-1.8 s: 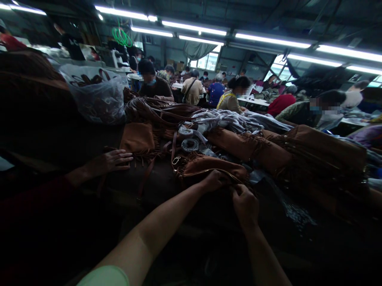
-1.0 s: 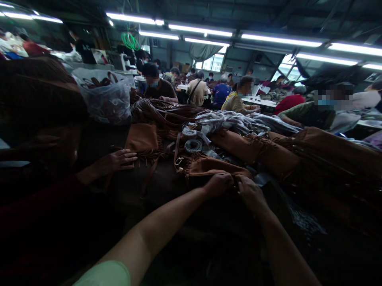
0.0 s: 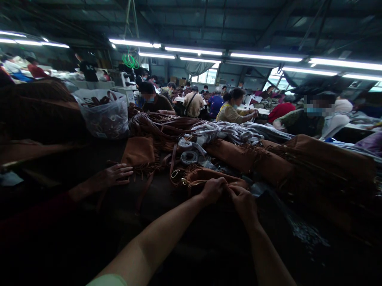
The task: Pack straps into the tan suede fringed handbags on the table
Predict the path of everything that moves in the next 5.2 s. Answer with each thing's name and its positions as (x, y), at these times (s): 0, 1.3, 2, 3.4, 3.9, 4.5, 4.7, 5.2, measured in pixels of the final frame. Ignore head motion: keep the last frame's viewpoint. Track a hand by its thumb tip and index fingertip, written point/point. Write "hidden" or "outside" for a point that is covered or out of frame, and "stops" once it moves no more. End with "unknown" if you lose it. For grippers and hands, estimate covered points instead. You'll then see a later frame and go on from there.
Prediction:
tan suede fringed handbag: (215, 180) (213, 185) (220, 185) (217, 190) stops
coiled strap in white wrapping: (189, 157) (208, 152) (209, 166) (199, 175) stops
left hand: (226, 185)/(227, 185) (212, 154)/(208, 156) (215, 179)/(211, 175) (230, 183)/(231, 183) (233, 180)/(229, 180) (237, 178)/(235, 180) (237, 181)/(234, 180) (237, 190)/(237, 188)
right hand: (227, 187)/(227, 186) (231, 185)/(229, 185) (231, 186)/(229, 185) (232, 184)/(229, 186) (236, 183)/(230, 185) (234, 181)/(231, 182) (235, 181)/(232, 181) (244, 170)/(240, 172)

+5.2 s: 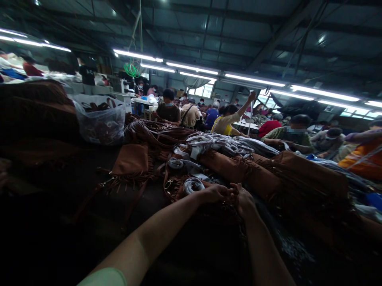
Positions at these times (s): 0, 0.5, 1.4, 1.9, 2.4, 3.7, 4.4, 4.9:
right hand: (236, 183)/(232, 185) (237, 199)/(240, 194) (236, 190)/(236, 188) (237, 190)/(236, 189) (230, 196)/(228, 196) (229, 199)/(224, 198) stops

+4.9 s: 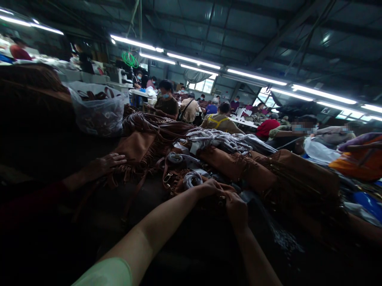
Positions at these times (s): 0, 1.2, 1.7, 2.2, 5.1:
tan suede fringed handbag: (209, 195) (201, 196) (220, 193) (217, 195) hidden
coiled strap in white wrapping: (193, 180) (216, 190) (195, 237) hidden hidden
left hand: (227, 195)/(224, 195) (215, 177)/(212, 178) (199, 181)/(205, 180) (205, 189)/(206, 187) (141, 154)/(138, 154)
right hand: (228, 195)/(223, 193) (226, 202)/(222, 189) (211, 231)/(199, 222) unknown

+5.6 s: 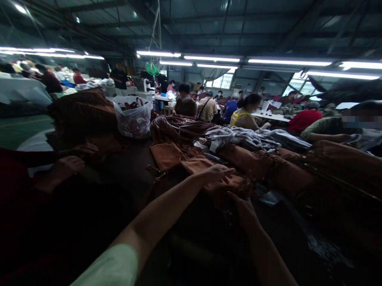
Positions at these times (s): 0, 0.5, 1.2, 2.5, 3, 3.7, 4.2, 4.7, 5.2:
tan suede fringed handbag: (212, 174) (226, 190) (235, 193) (230, 182) stops
left hand: (235, 168)/(229, 178) (243, 224)/(238, 226) (224, 201)/(226, 193) unknown
right hand: (227, 191)/(228, 184) (244, 201)/(244, 203) (254, 206)/(253, 204) (254, 196)/(253, 196) (254, 199)/(252, 198) (245, 197)/(242, 195) (286, 206)/(286, 208) (299, 205)/(296, 204) (336, 204)/(332, 201)

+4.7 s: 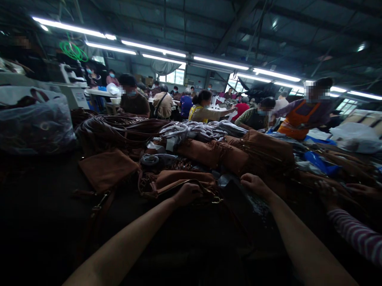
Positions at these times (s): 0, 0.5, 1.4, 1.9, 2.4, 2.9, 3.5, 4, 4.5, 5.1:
tan suede fringed handbag: (184, 183) (184, 183) (183, 182) (183, 182) (182, 183) (182, 183) (183, 184) (183, 190) (184, 188) (182, 188)
coiled strap in white wrapping: (150, 160) (150, 160) (150, 160) (150, 160) (150, 160) (150, 160) (165, 151) (164, 178) (158, 180) (158, 180)
left hand: (204, 196)/(207, 194) (205, 197)/(207, 194) (200, 194)/(201, 194) (199, 190)/(198, 192) (196, 183)/(196, 186) (172, 161)/(173, 161) (160, 155)/(162, 151) (167, 176)/(166, 177) (196, 177)/(199, 178) (198, 178)/(200, 178)
right hand: (241, 182)/(240, 181) (260, 174)/(258, 172) (203, 196)/(202, 199) (201, 197)/(199, 197) (199, 186)/(198, 186) (197, 180)/(196, 181) (198, 179)/(197, 180) (199, 179)/(198, 180) stops

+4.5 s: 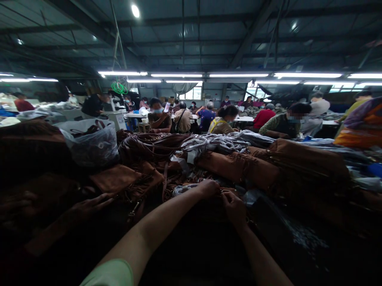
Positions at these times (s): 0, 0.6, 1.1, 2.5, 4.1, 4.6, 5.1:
tan suede fringed handbag: (206, 202) (204, 202) (203, 201) (203, 200) (200, 202) (201, 205) (220, 198)
coiled strap in white wrapping: (182, 190) (182, 190) (182, 190) (182, 190) (183, 196) (212, 188) (194, 267)
left hand: (218, 191)/(221, 192) (220, 192)/(223, 193) (220, 192)/(220, 192) (225, 197)/(222, 191) (182, 193)/(185, 188) (204, 188)/(204, 184) (199, 192)/(204, 192)
right hand: (223, 194)/(221, 194) (223, 191)/(220, 194) (220, 193)/(221, 196) (224, 193)/(222, 192) (225, 196)/(223, 189) (214, 203)/(205, 191) (210, 268)/(199, 259)

